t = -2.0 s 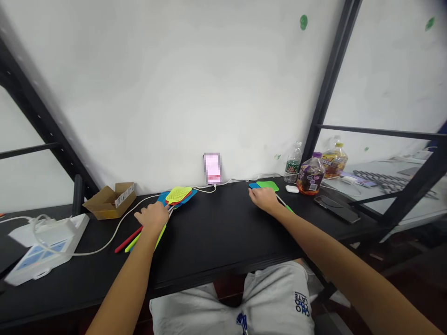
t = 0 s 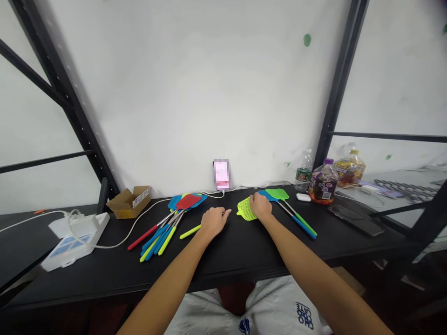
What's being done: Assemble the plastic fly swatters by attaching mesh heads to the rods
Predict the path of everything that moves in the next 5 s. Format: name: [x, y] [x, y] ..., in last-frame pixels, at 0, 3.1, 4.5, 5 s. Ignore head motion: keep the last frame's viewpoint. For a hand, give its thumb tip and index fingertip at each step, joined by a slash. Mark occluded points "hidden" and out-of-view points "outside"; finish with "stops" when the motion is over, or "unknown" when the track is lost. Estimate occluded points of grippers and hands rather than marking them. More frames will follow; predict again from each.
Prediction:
metal rod with yellow-green grip: [204, 225] [237, 201] [226, 206] [227, 207]
right hand: [251, 195]/[253, 200] [251, 184]/[246, 193] [246, 184]/[243, 195] [237, 189]/[235, 199]

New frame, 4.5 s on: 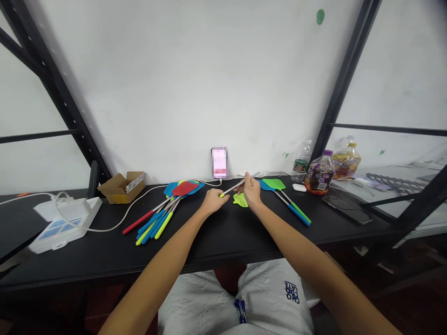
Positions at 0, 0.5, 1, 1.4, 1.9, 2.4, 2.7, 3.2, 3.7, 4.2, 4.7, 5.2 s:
yellow-green mesh swatter head: [241, 200] [241, 200] [241, 200] [242, 200] [239, 199] [247, 189] [250, 188] [250, 188] [249, 189] [248, 190] [246, 167] [248, 157]
metal rod with yellow-green grip: [225, 193] [226, 193] [225, 193] [223, 191] [221, 194] [216, 196] [217, 197] [218, 196] [216, 198] [217, 198] [218, 192] [234, 196]
left hand: [229, 196]/[220, 202] [227, 199]/[222, 203] [227, 198]/[222, 202] [226, 194]/[219, 200] [228, 192]/[225, 199] [221, 195]/[221, 199] [223, 196]/[222, 200] [222, 196]/[222, 200] [221, 198]/[221, 201] [223, 198]/[221, 202] [223, 189]/[221, 192] [234, 194]/[232, 198]
right hand: [246, 172]/[242, 182] [236, 176]/[233, 187] [231, 181]/[228, 192] [239, 185]/[249, 186] [237, 189]/[249, 190] [255, 176]/[256, 185] [260, 176]/[258, 184] [261, 177]/[258, 184] [258, 177]/[256, 184] [256, 177]/[255, 185] [263, 173]/[261, 179] [239, 178]/[236, 186]

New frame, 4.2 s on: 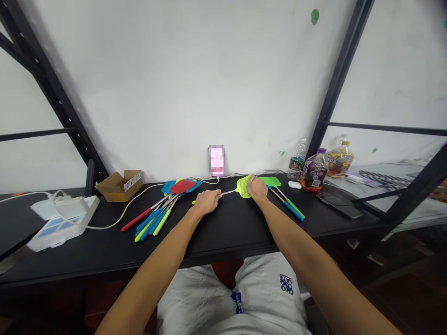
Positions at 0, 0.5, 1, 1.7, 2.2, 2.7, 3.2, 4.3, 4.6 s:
yellow-green mesh swatter head: [245, 187] [243, 165] [245, 155] [254, 179] [259, 178] stops
metal rod with yellow-green grip: [214, 195] [215, 189] [230, 193] [270, 203] [274, 199] stops
red mesh swatter head: [183, 186] [183, 186] [183, 186] [183, 186] [183, 186] [180, 187] [176, 184] [236, 189] [235, 190]
metal rod with red grip: [148, 211] [148, 211] [148, 211] [148, 211] [148, 210] [145, 210] [147, 210] [202, 203] [201, 203]
left hand: [220, 195]/[218, 200] [220, 187]/[219, 190] [230, 191]/[229, 195] [190, 188]/[191, 188] [179, 192]/[169, 192] [171, 195]/[166, 194] [170, 192]/[165, 193] [219, 200]/[224, 196] [220, 199]/[224, 196]
right hand: [253, 175]/[252, 182] [259, 171]/[257, 177] [235, 175]/[233, 183] [259, 196]/[264, 196] [266, 194]/[269, 190] [262, 185]/[266, 183] [260, 181]/[262, 183] [243, 173]/[243, 178] [240, 176]/[242, 180]

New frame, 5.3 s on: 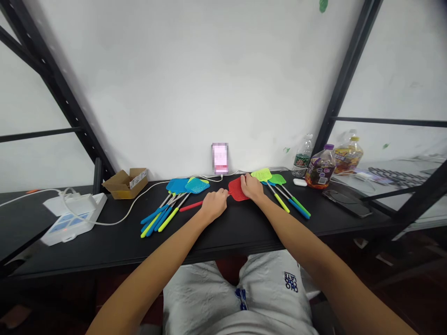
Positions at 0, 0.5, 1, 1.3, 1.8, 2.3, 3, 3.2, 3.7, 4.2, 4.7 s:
metal rod with red grip: [204, 202] [204, 202] [202, 202] [202, 202] [202, 202] [208, 196] [232, 196] stops
left hand: [227, 195]/[226, 196] [228, 196]/[225, 197] [228, 195]/[223, 198] [229, 195]/[222, 199] [229, 195]/[222, 199] [235, 200]/[229, 200] [249, 222]/[244, 222] [249, 223]/[245, 223] [255, 222]/[245, 221] stops
right hand: [242, 176]/[244, 180] [242, 176]/[244, 181] [243, 176]/[245, 181] [243, 179]/[246, 184] [244, 185]/[249, 180] [232, 179]/[232, 191] [227, 180]/[231, 191] [226, 181]/[227, 189] [226, 185]/[229, 192] [228, 184]/[231, 192] [229, 183]/[234, 191]

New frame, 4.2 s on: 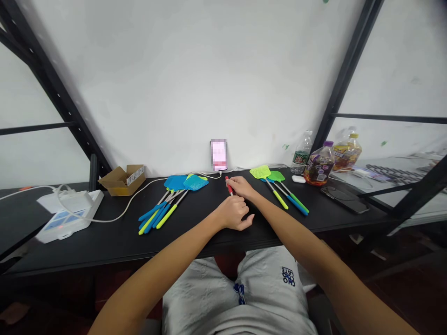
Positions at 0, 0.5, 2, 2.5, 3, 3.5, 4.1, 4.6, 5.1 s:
right hand: [226, 180]/[230, 189] [228, 179]/[233, 188] [236, 174]/[240, 183] [237, 174]/[240, 183] [238, 174]/[241, 182] stops

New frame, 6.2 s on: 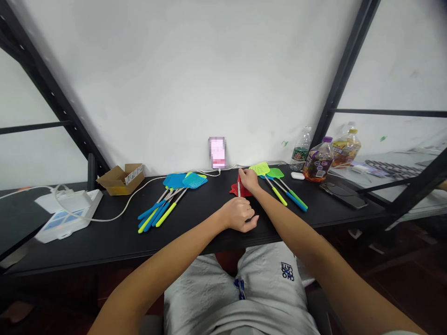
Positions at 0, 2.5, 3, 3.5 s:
right hand: [240, 169]/[242, 179] [243, 172]/[251, 175] stops

